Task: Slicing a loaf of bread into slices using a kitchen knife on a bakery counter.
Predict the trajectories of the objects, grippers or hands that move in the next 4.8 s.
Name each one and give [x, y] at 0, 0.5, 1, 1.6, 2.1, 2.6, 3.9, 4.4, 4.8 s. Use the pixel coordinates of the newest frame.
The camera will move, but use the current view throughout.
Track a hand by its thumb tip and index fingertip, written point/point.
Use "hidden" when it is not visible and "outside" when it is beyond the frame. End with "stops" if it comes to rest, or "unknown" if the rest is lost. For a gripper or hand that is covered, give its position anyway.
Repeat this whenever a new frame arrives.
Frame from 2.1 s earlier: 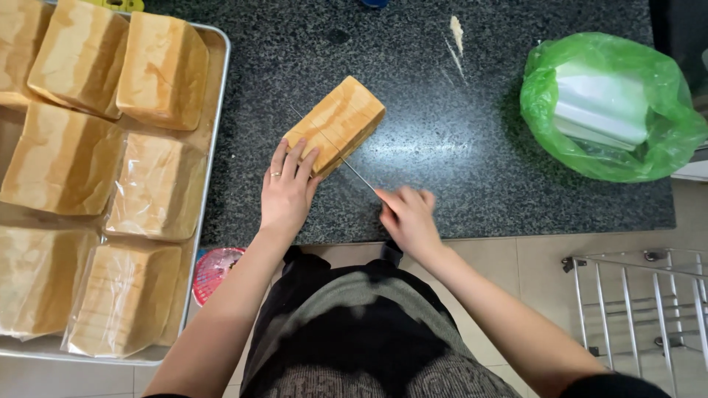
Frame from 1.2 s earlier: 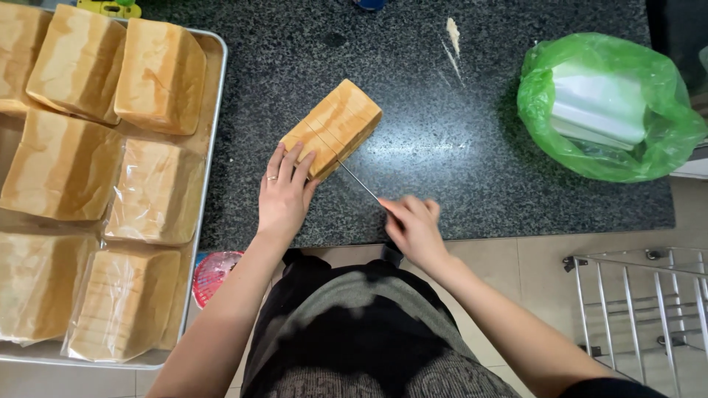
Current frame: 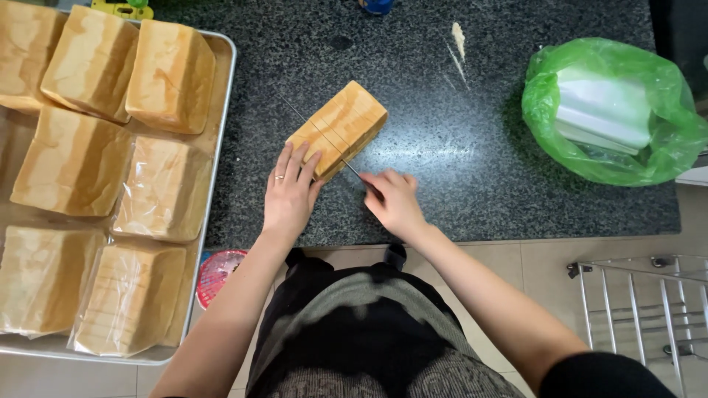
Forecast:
long kitchen knife with dark handle: [342, 158] [365, 180] [329, 142] [341, 158] [366, 187] [340, 160] [347, 165] [364, 185] [331, 146]
right hand: [368, 193]/[359, 177] [396, 220]/[387, 202] [359, 186]/[351, 168] [367, 194]/[359, 177] [394, 227]/[386, 210] [368, 197]/[359, 179] [375, 202]/[366, 185] [392, 225]/[383, 207] [360, 186]/[351, 171]

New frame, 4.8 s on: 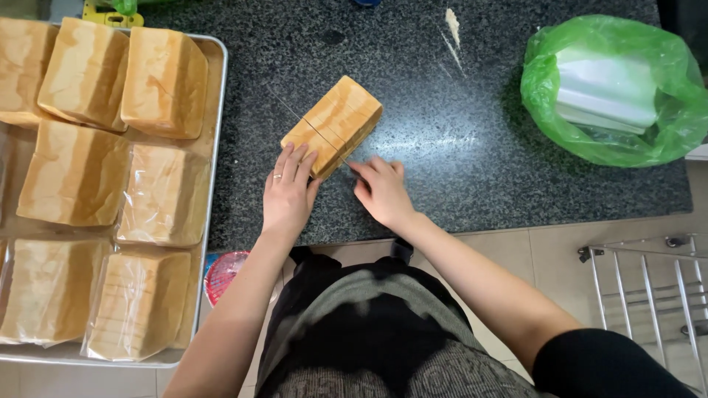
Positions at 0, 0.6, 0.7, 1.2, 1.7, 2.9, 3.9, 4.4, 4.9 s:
long kitchen knife with dark handle: [329, 144] [347, 166] [335, 152] [358, 176] [323, 140] [359, 178] [333, 152] [362, 180] [326, 141]
right hand: [360, 182]/[350, 167] [380, 205]/[368, 187] [365, 191]/[354, 173] [393, 215]/[380, 195] [359, 184]/[348, 165] [391, 218]/[379, 198] [365, 190]/[352, 173] [396, 219]/[383, 201] [360, 185]/[349, 168]

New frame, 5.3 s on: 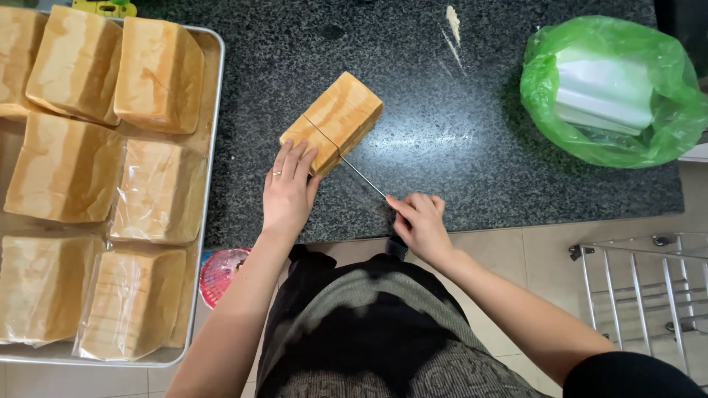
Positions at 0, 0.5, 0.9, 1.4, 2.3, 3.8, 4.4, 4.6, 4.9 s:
long kitchen knife with dark handle: [362, 177] [330, 144] [356, 173] [339, 157] [345, 162] [352, 169] [345, 165] [334, 156] [309, 133]
right hand: [396, 217]/[383, 198] [364, 184]/[351, 168] [389, 214]/[377, 195] [370, 197]/[357, 177] [378, 202]/[364, 182] [395, 219]/[378, 197] [389, 212]/[371, 191] [376, 203]/[360, 182] [351, 178]/[334, 157]

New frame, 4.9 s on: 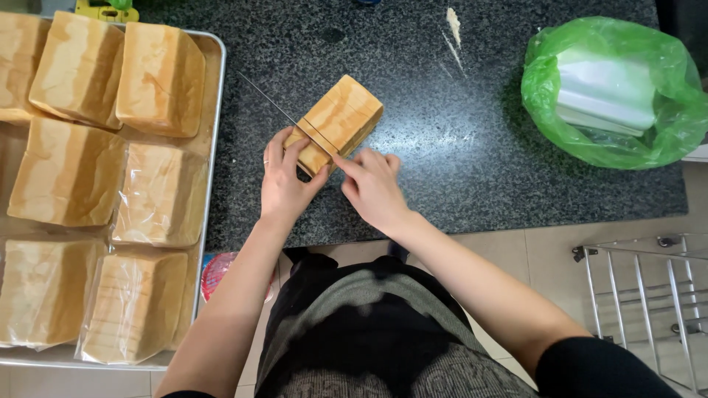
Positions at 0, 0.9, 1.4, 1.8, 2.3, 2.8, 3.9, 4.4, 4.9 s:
long kitchen knife with dark handle: [306, 134] [360, 182] [314, 140] [328, 155] [347, 172] [322, 151] [351, 175] [325, 152] [331, 155]
left hand: [327, 167]/[307, 141] [326, 168]/[305, 143] [327, 172]/[306, 144] [326, 170]/[305, 144] [325, 174]/[304, 146] [325, 174]/[303, 145] [325, 170]/[309, 155] stops
right hand: [349, 179]/[331, 158] [402, 230]/[385, 209] [357, 185]/[339, 164] [370, 200]/[353, 179] [388, 220]/[370, 199] [364, 198]/[348, 178] [390, 216]/[372, 195] [367, 194]/[350, 172] [369, 196]/[352, 175]

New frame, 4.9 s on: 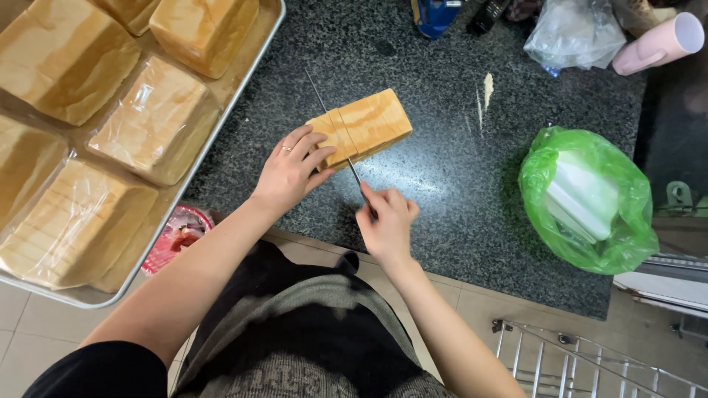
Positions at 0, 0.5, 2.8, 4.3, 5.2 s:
long kitchen knife with dark handle: [347, 157] [359, 181] [356, 182] [352, 173] [361, 193]
right hand: [364, 208]/[359, 183] [378, 231]/[372, 206] [375, 230]/[370, 206] [369, 223]/[365, 201] [378, 240]/[372, 217]

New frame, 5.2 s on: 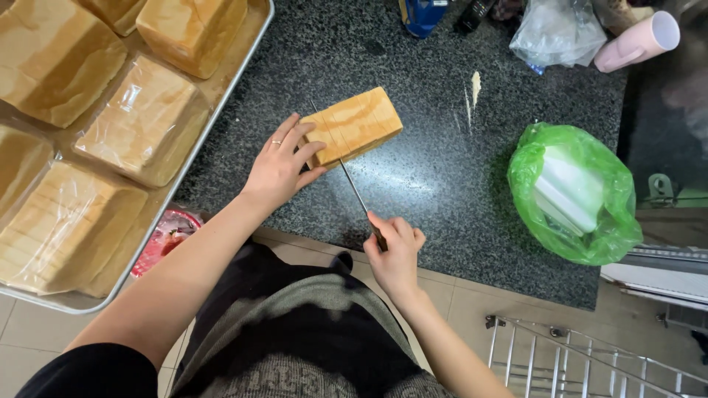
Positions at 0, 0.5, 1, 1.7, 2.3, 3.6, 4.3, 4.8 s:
long kitchen knife with dark handle: [354, 188] [333, 146] [341, 164] [347, 178] [351, 188] [334, 152] [331, 147] [352, 188]
right hand: [372, 235]/[365, 212] [352, 196]/[348, 176] [359, 210]/[353, 189] [366, 224]/[360, 202] [370, 235]/[364, 212] [354, 203]/[350, 181] [350, 196]/[345, 175] [370, 237]/[363, 214]

